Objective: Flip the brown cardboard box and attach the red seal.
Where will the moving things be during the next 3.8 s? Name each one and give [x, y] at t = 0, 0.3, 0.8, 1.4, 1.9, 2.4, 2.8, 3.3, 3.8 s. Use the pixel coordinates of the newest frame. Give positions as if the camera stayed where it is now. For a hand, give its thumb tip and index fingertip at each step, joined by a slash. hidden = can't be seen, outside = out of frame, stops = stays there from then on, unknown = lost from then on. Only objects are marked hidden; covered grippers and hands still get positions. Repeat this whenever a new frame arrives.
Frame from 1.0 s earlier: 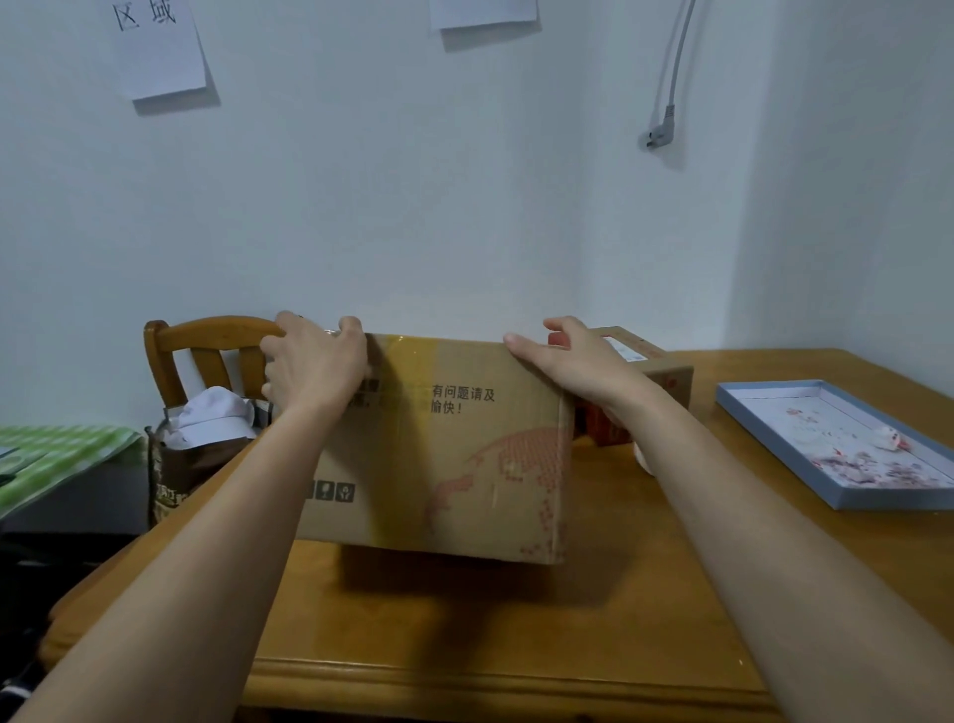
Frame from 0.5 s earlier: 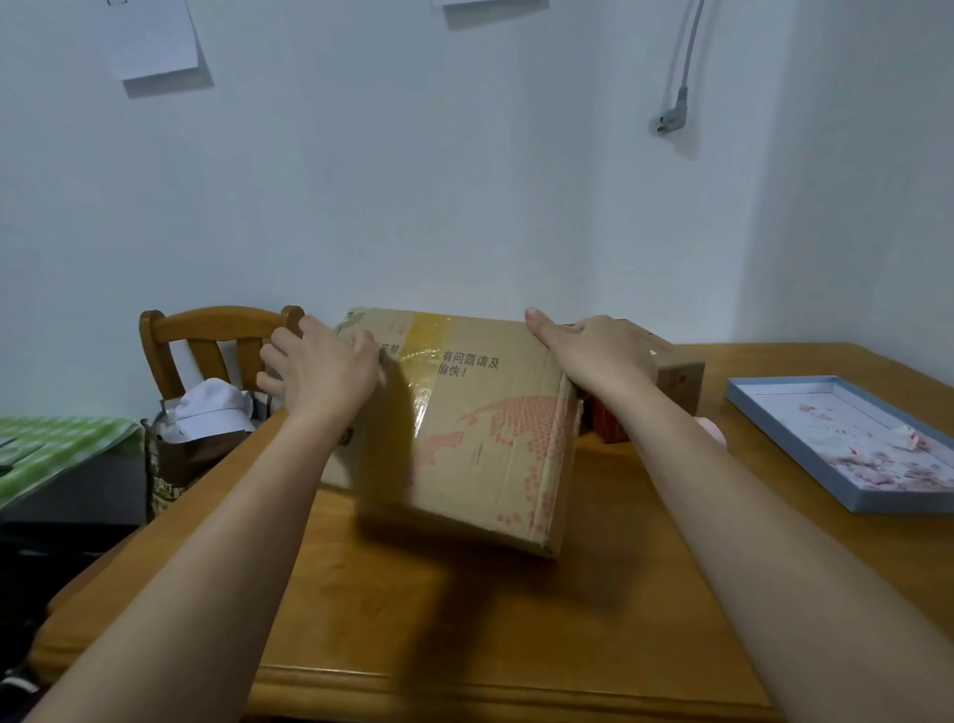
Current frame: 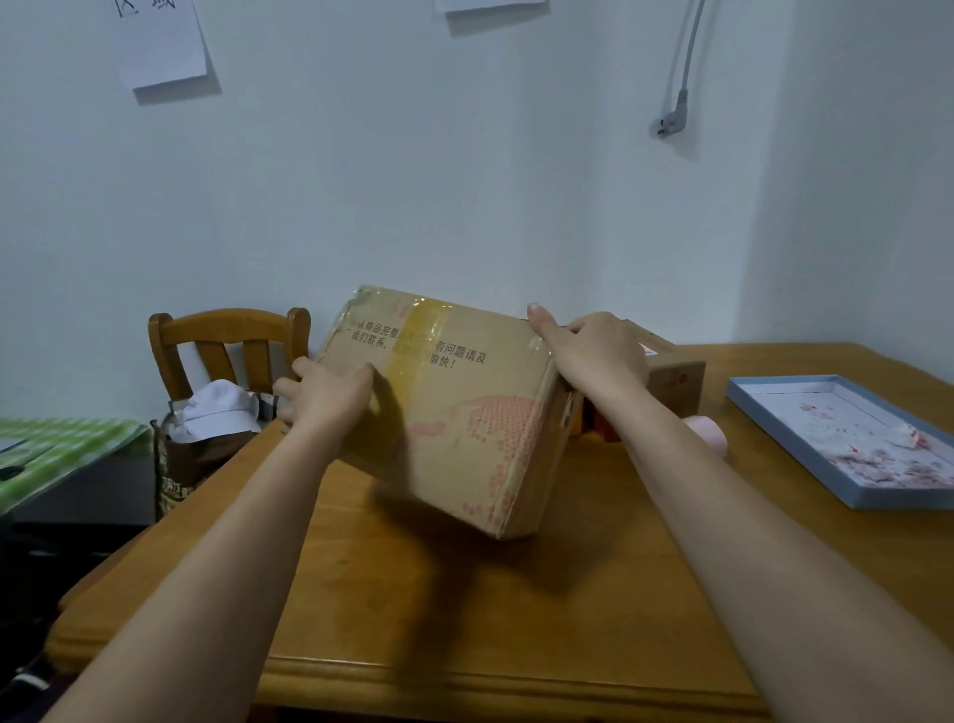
large brown cardboard box: [444, 413] [426, 436] [423, 430] [385, 442] [411, 424] [415, 400] [423, 384] [412, 381] [412, 381]
small orange box: hidden [551, 398] [551, 398] [551, 398] [551, 398] [523, 376] [525, 371] [528, 367] [555, 355]
red and brown cardboard box: [648, 379] [648, 379] [648, 379] [648, 379] [648, 379] [648, 379] [648, 379] [648, 379] [622, 378]
left hand: [367, 364]/[307, 365] [365, 343]/[339, 397] [414, 371]/[374, 394] [279, 394]/[310, 413] [360, 391]/[344, 400] [416, 373]/[398, 362] [418, 362]/[404, 353] [477, 351]/[483, 325] [526, 368]/[533, 345]
right hand: [533, 303]/[558, 359] [528, 311]/[525, 334] [523, 344]/[525, 353] [450, 369]/[449, 365] [472, 390]/[465, 372] [534, 406]/[537, 371] [547, 405]/[548, 369] [564, 376]/[561, 350] [606, 389]/[598, 358]

